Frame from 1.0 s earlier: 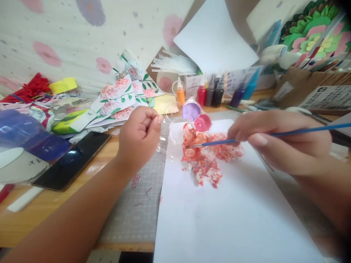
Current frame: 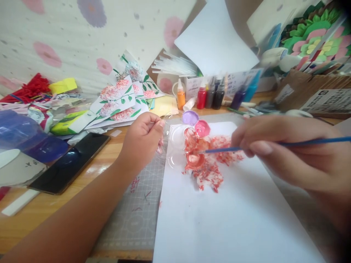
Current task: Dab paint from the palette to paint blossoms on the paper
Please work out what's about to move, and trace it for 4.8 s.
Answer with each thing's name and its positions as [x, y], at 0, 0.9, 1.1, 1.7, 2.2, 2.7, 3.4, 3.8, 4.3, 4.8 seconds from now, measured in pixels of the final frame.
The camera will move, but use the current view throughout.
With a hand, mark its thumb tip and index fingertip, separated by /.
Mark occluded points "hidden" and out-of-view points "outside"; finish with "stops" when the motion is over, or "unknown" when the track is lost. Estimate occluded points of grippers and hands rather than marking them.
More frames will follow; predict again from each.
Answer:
clear plastic paint palette: [185, 140] [189, 140] [185, 132] [176, 115] [177, 118] [165, 115] [163, 113] [165, 118] [167, 119] [179, 126]
blue paintbrush: [277, 145] [267, 134] [272, 128] [244, 131] [259, 116] [250, 120] [275, 127] [265, 132] [276, 117] [265, 126]
left hand: [162, 123]/[160, 128] [164, 124]/[163, 129] [159, 121]/[158, 126] [154, 119]/[153, 125] [153, 117]/[151, 120] [145, 116]/[143, 119] [150, 118]/[146, 114] [150, 119]/[145, 121] [151, 119]/[148, 120] [159, 121]/[157, 123]
right hand: [246, 145]/[248, 154] [253, 133]/[242, 145] [280, 111]/[267, 128] [234, 131]/[236, 141] [249, 114]/[242, 122] [232, 121]/[232, 130] [242, 128]/[244, 133] [232, 143]/[238, 146] [252, 114]/[251, 123] [239, 129]/[234, 137]

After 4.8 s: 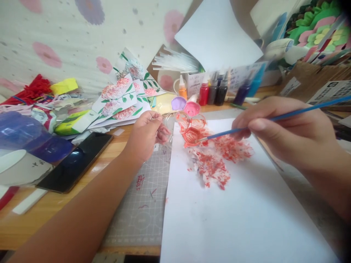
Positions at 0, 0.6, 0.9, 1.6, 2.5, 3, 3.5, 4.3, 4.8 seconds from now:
clear plastic paint palette: [182, 123] [187, 124] [187, 126] [189, 129] [172, 115] [173, 117] [173, 115] [176, 118] [175, 117]
blue paintbrush: [274, 119] [268, 121] [265, 126] [265, 122] [260, 102] [254, 106] [266, 97] [267, 101] [246, 114]
left hand: [161, 119]/[160, 120] [165, 120]/[164, 123] [166, 121]/[164, 123] [167, 122]/[165, 124] [153, 115]/[152, 117] [154, 115]/[153, 117] [153, 115]/[151, 116] [157, 116]/[155, 117] [156, 116]/[155, 117]
right hand: [246, 124]/[241, 132] [263, 123]/[252, 129] [254, 129]/[247, 139] [258, 125]/[246, 132] [242, 99]/[235, 110] [239, 99]/[236, 109] [253, 88]/[244, 101] [248, 96]/[246, 109] [230, 111]/[227, 122]

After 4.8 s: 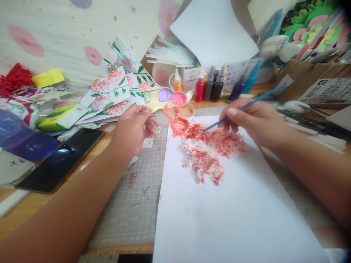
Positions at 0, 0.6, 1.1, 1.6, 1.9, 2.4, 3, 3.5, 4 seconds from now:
blue paintbrush: [241, 110] [249, 107] [253, 107] [289, 87] [252, 150] [260, 124] [268, 99] [279, 102] hidden
right hand: [226, 107]/[223, 118] [231, 108]/[228, 116] [236, 110]/[238, 118] [264, 85]/[259, 99] [219, 145]/[215, 147] unknown

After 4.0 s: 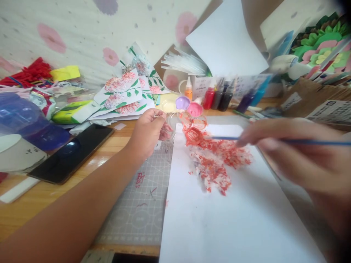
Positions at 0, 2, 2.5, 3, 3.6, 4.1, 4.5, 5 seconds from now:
clear plastic paint palette: [185, 122] [177, 174] [180, 179] [181, 178] [180, 181] [181, 180] [186, 179] [187, 178]
blue paintbrush: hidden [218, 168] [204, 181] [203, 171] [201, 160] [202, 177] [197, 204] [205, 176]
left hand: [165, 115]/[163, 118] [173, 149]/[170, 153] [173, 156]/[173, 157] [173, 154]/[174, 156] [173, 155]/[175, 159] [175, 155]/[170, 160] [175, 155]/[176, 157] [176, 158]/[176, 160]

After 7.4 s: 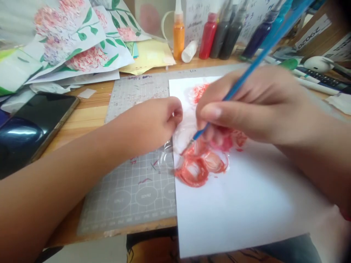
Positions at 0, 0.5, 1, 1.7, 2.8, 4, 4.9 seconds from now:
clear plastic paint palette: hidden hidden [157, 154] [155, 151] [156, 146] stops
blue paintbrush: [244, 79] [230, 84] outside [265, 49] outside outside [314, 14]
right hand: [192, 136]/[210, 149] [189, 146]/[212, 159] [292, 2]/[263, 44] [232, 52]/[226, 72] [245, 46]/[247, 68] [258, 41]/[258, 62] [243, 48]/[234, 72]

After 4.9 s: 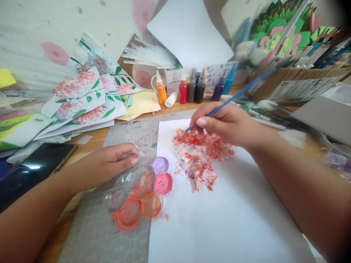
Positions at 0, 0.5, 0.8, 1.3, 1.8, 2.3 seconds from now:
blue paintbrush: [228, 102] [221, 103] [221, 102] [224, 98] [224, 95] [215, 104]
right hand: [193, 118]/[195, 126] [194, 115]/[197, 121] [196, 113]/[200, 121] [198, 112]/[202, 121] [195, 113]/[196, 122] [196, 113]/[198, 123]

